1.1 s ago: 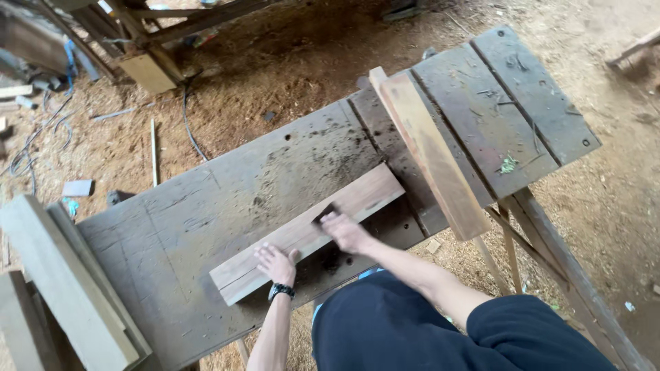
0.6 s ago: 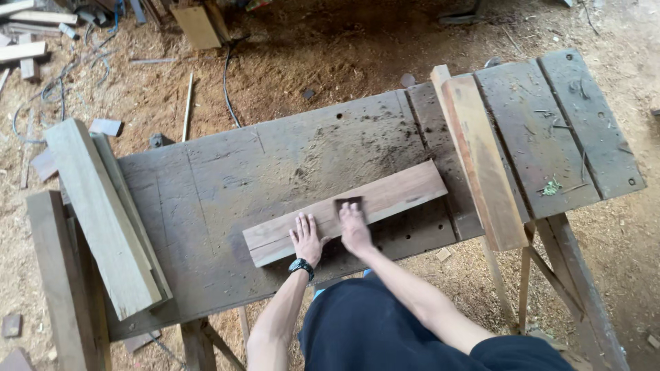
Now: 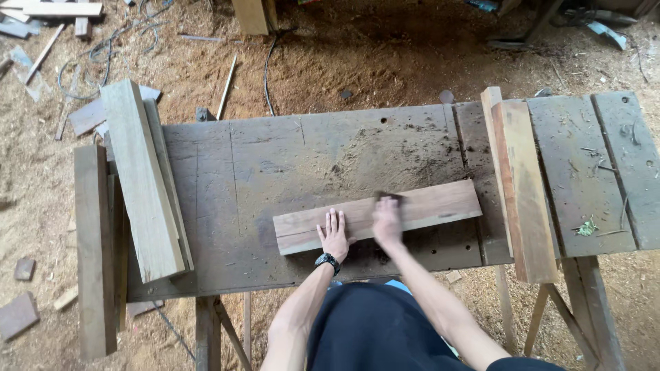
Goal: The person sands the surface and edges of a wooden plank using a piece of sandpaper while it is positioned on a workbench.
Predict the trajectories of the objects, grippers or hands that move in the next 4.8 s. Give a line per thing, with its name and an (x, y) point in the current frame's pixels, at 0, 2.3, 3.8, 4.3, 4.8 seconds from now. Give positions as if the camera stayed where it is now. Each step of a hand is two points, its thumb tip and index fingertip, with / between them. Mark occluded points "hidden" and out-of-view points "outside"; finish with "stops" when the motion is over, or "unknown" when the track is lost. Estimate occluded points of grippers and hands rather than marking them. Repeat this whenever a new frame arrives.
reddish wooden plank: (377, 216) (391, 216) (398, 206) stops
piece of dark sandpaper: (389, 200) (472, 186) (436, 174) (454, 173) (387, 183)
left hand: (353, 235)/(341, 207) (391, 238)/(390, 216) (361, 244)/(353, 213) (357, 245)/(351, 215) (352, 248)/(348, 216)
right hand: (381, 208)/(380, 197) (468, 198)/(461, 197) (432, 185)/(428, 184) (444, 178)/(444, 171) (389, 194)/(382, 194)

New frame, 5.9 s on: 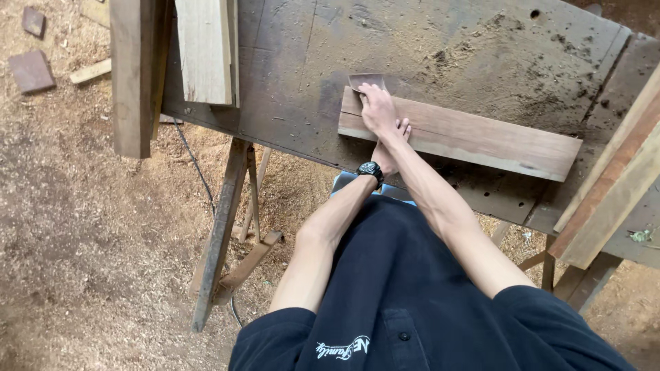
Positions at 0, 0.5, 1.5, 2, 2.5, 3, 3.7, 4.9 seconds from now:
reddish wooden plank: (459, 134) (458, 134) (458, 140) (458, 136) (445, 137) (448, 127) (446, 116) (445, 121)
piece of dark sandpaper: (367, 85) (401, 92) (353, 91) (553, 181) (544, 184) (541, 189) (336, 76) (338, 60)
left hand: (409, 149)/(409, 123) (396, 162)/(401, 136) (395, 163)/(396, 140) (327, 137)/(316, 124) (325, 110)/(326, 118) (353, 94)/(338, 89) (333, 110)/(328, 88) (348, 67)/(339, 49)
right hand: (368, 97)/(366, 90) (394, 104)/(392, 95) (363, 99)/(357, 92) (581, 175)/(579, 174) (570, 176)/(562, 172) (559, 178)/(550, 179) (343, 108)/(334, 95) (400, 123)/(402, 108)

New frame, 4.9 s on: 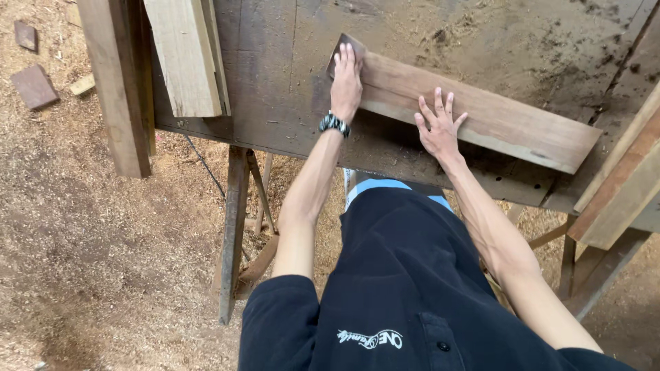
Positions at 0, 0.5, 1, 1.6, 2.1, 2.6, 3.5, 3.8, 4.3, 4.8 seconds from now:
piece of dark sandpaper: (346, 55) (348, 45) (347, 47) (343, 45) (347, 48) (337, 53) (337, 83) (340, 54) (347, 42) (346, 41)
left hand: (358, 61)/(347, 41) (353, 49)/(348, 29) (352, 57)/(348, 39) (349, 55)/(346, 36) (352, 58)/(348, 42) (346, 61)/(342, 46) (350, 101)/(344, 80) (352, 61)/(343, 45) (361, 54)/(354, 36) (359, 47)/(348, 31)

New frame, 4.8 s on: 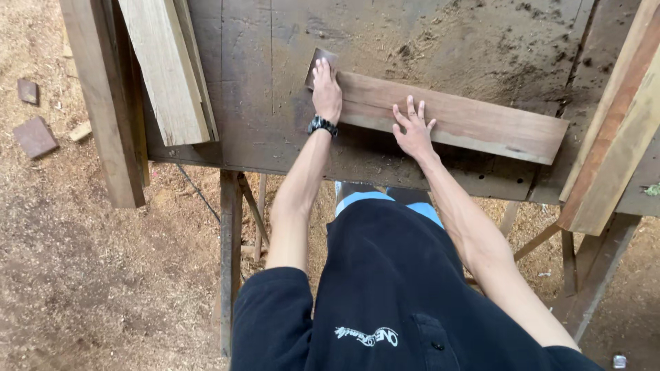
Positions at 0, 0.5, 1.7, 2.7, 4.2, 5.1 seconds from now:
reddish wooden plank: (443, 116) (441, 117) (432, 111) (437, 117) (435, 114) (426, 100)
piece of dark sandpaper: (322, 67) (316, 84) (306, 93) (315, 95) (314, 92) (311, 82)
left hand: (334, 71)/(323, 58) (325, 87)/(317, 76) (317, 97)/(309, 87) (325, 98)/(316, 88) (331, 101)/(320, 87) (330, 86)/(317, 75)
right hand: (394, 130)/(392, 111) (392, 129)/(389, 110) (381, 127)/(385, 103) (384, 132)/(389, 109) (379, 128)/(383, 104) (378, 119)/(380, 93)

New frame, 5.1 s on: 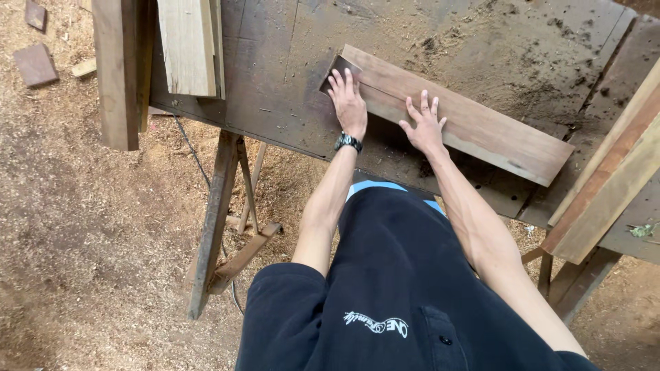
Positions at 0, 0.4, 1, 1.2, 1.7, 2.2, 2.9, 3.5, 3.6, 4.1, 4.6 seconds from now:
reddish wooden plank: (451, 114) (453, 113) (452, 113) (451, 113) (457, 120) (468, 123) (473, 121) (467, 116) (465, 116) (457, 120) (454, 117)
piece of dark sandpaper: (339, 75) (333, 88) (331, 77) (331, 79) (340, 64) (339, 75) (337, 85) (337, 79) (337, 80) (333, 86) (334, 87)
left hand: (357, 83)/(346, 69) (346, 99)/(339, 85) (337, 78)/(333, 72) (338, 83)/(334, 75) (343, 73)/(346, 63) (343, 78)/(342, 68) (344, 87)/(342, 78) (344, 81)/(338, 72) (346, 88)/(339, 76) (347, 94)/(338, 78) (345, 101)/(339, 83)

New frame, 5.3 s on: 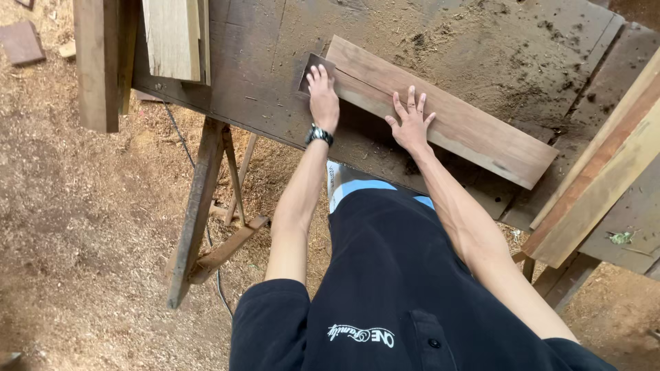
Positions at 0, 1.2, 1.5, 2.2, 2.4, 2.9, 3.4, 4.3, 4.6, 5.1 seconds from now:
reddish wooden plank: (436, 111) (437, 114) (444, 132) (444, 132) (427, 131) (407, 128) (413, 130) (420, 107) (434, 113) (433, 114)
piece of dark sandpaper: (316, 74) (310, 71) (359, 96) (413, 182) (454, 195) (462, 192) (489, 180) (517, 140) stops
left hand: (330, 78)/(319, 65) (327, 79)/(317, 63) (367, 104)/(366, 94) (422, 165)/(422, 170) (357, 100)/(354, 87) (290, 75)/(274, 67) (290, 70)/(273, 68) (358, 78)/(364, 60) (368, 107)/(380, 79) (364, 107)/(375, 79)
right hand: (387, 120)/(394, 95) (391, 116)/(392, 95) (394, 116)/(400, 99) (422, 191)/(422, 184) (469, 207)/(471, 199) (481, 195)/(484, 185) (512, 178)/(507, 180) (512, 147)/(517, 148) (498, 146)/(507, 138) (497, 143)/(504, 138)

